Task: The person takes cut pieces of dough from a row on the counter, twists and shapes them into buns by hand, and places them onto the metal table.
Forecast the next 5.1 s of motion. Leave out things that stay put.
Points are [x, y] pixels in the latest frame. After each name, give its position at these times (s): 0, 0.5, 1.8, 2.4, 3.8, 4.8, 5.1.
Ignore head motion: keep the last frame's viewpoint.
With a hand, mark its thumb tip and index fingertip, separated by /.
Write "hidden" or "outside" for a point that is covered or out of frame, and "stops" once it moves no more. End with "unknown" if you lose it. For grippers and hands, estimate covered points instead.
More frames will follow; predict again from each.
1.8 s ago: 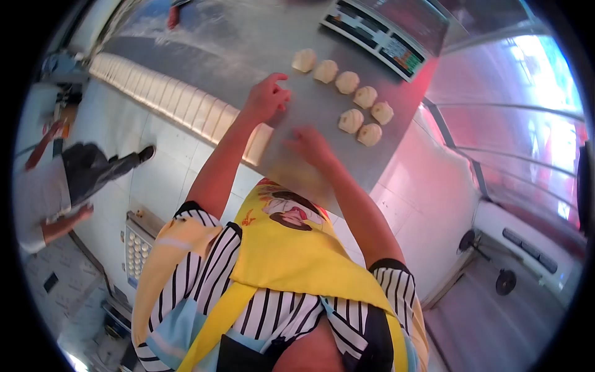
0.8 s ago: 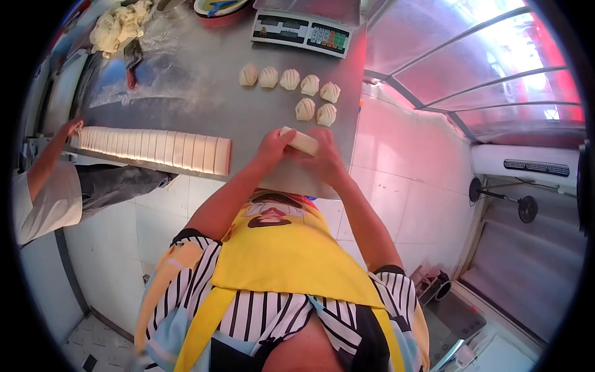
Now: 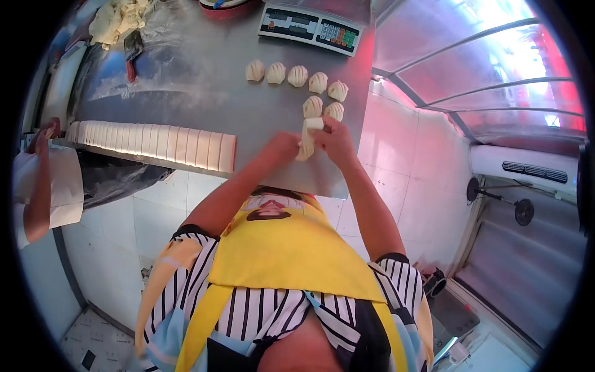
pale dough piece: [309, 138] [305, 148] [296, 151] [290, 109] [289, 100] stops
pale dough piece: [228, 153] [228, 153] [228, 153] [228, 153] [280, 140] [293, 148] [289, 146]
left hand: [300, 151]/[300, 147] [301, 142]/[297, 138] [287, 150]/[286, 146] [283, 111]/[281, 109] [270, 132]/[272, 131] [287, 150]/[288, 145] [285, 141]/[282, 130]
right hand: [313, 135]/[312, 129] [309, 137]/[301, 146] [303, 152]/[305, 149] [310, 139]/[311, 135] [281, 143]/[285, 134] [294, 133]/[291, 132] [293, 133]/[289, 138]

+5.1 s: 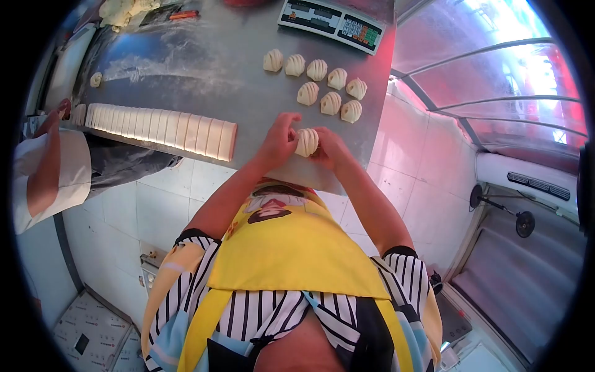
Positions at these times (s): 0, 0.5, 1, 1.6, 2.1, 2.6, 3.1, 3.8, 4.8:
pale dough piece: [306, 141] [298, 141] [300, 143] [299, 139] [285, 86] stops
pale dough piece: [228, 141] [228, 141] [228, 141] [228, 141] [229, 142] [230, 143] [287, 129] [290, 139] [300, 133]
left hand: [303, 136]/[300, 125] [294, 138]/[293, 134] [292, 144]/[291, 136] [290, 133]/[289, 131] [257, 86]/[258, 77] [218, 114]/[231, 122] [271, 122]/[281, 123] [288, 132]/[290, 127] [295, 134]/[297, 130]
right hand: [311, 128]/[306, 132] [304, 138]/[303, 138] [305, 145]/[308, 138] [305, 140]/[311, 133] [274, 126]/[280, 122] [230, 142]/[233, 122] [291, 134]/[300, 120] [298, 151]/[294, 143] [308, 129]/[302, 136]

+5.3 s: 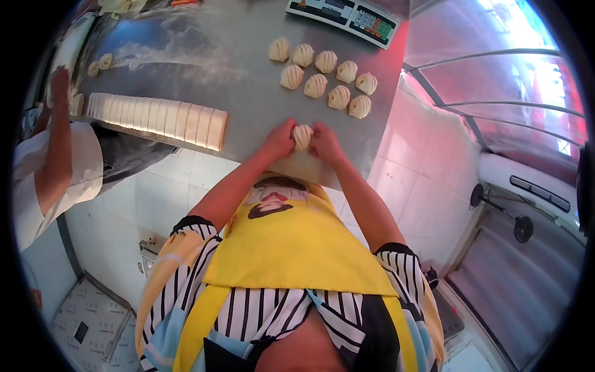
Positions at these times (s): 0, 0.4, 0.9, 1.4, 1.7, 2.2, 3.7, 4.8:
pale dough piece: [302, 137] [303, 138] [302, 135] [266, 71] stops
pale dough piece: [217, 130] [217, 130] [217, 130] [217, 130] [217, 130] [273, 113] [319, 143] [306, 143]
left hand: [298, 137]/[294, 130] [299, 136]/[293, 130] [296, 133]/[291, 130] [249, 72]/[248, 62] [188, 92]/[186, 84] [232, 107]/[257, 109] [317, 143]/[314, 138] [303, 144]/[301, 137]
right hand: [308, 142]/[310, 135] [309, 141]/[312, 134] [311, 137]/[313, 127] [272, 126]/[278, 124] [214, 120]/[216, 106] [273, 119]/[280, 103] [325, 125]/[322, 129] [313, 143]/[316, 136]

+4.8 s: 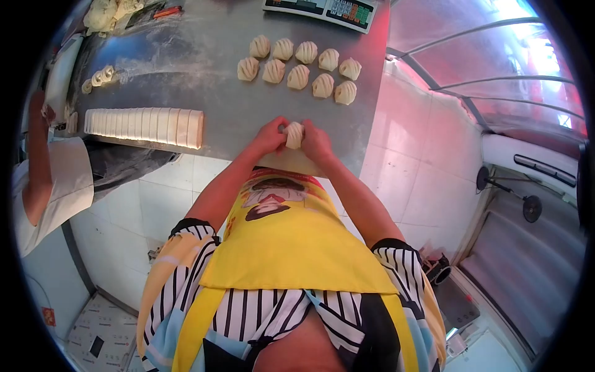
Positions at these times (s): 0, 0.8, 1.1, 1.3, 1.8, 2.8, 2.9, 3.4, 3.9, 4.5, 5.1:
pale dough piece: [295, 135] [335, 127] [340, 122] stops
pale dough piece: [194, 129] [194, 129] [194, 129] [194, 129] [194, 138] [274, 131] [263, 129] [280, 131] [278, 123] [278, 132] [276, 130]
left hand: [290, 136]/[288, 129] [329, 122]/[325, 121] [330, 121]/[327, 112] [281, 131]/[278, 122] [224, 135]/[232, 130] [261, 121]/[260, 117] [257, 119]/[258, 118] [274, 136]/[273, 129] [274, 120]/[276, 112] [269, 134]/[269, 126] [271, 131]/[267, 128]
right hand: [301, 134]/[304, 127] [339, 131]/[341, 128] [349, 125]/[352, 121] [313, 116]/[320, 113] [191, 137]/[192, 120] [276, 129]/[275, 120] [272, 145]/[264, 130] [276, 115]/[274, 119] [284, 108]/[279, 125] [285, 132]/[286, 126] [287, 134]/[288, 128]

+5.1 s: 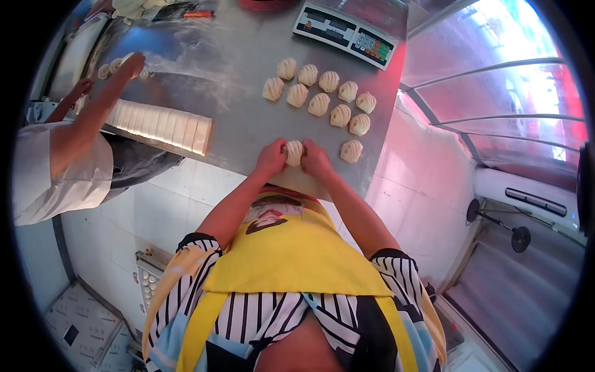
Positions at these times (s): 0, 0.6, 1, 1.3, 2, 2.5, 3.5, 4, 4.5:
pale dough piece: [294, 153] [310, 149] [335, 140] stops
pale dough piece: [202, 136] [202, 136] [202, 136] [202, 136] [205, 139] [282, 141] [277, 149] [269, 152] [272, 153]
left hand: [289, 152]/[285, 149] [304, 147]/[299, 147] [328, 136]/[325, 131] [275, 162]/[272, 150] [227, 137]/[231, 126] [269, 135]/[281, 138] [272, 158]/[269, 157] [263, 152]/[264, 149] [263, 153]/[262, 146]
right hand: [302, 157]/[304, 151] [315, 161]/[321, 148] [347, 159]/[359, 139] [307, 159]/[314, 140] [207, 136]/[213, 118] [287, 147]/[296, 134] [275, 147]/[277, 135] [271, 138]/[268, 148] [278, 155]/[280, 148]

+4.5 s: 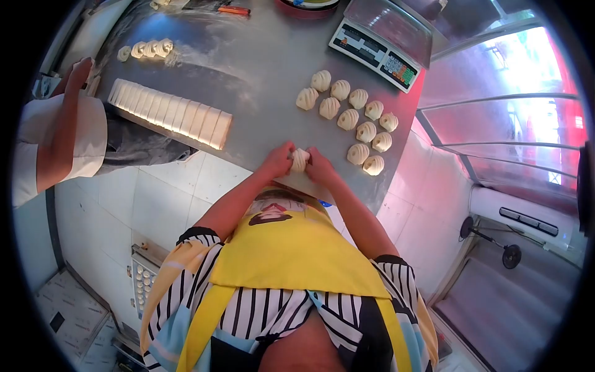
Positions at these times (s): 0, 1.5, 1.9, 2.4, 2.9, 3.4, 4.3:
pale dough piece: [299, 160] [339, 142] stops
pale dough piece: [221, 130] [221, 130] [218, 136] [273, 133] [290, 153] [297, 159] [294, 156]
left hand: [293, 160]/[293, 153] [289, 147]/[293, 142] [249, 148]/[254, 144] [260, 130]/[267, 128] [280, 141]/[280, 134] [295, 163]/[294, 155] [290, 154]/[287, 147]
right hand: [306, 162]/[308, 156] [288, 137]/[292, 133] [218, 136]/[221, 121] [278, 138]/[282, 123] [295, 156]/[292, 146] [296, 144]/[291, 147] [302, 158]/[304, 149]

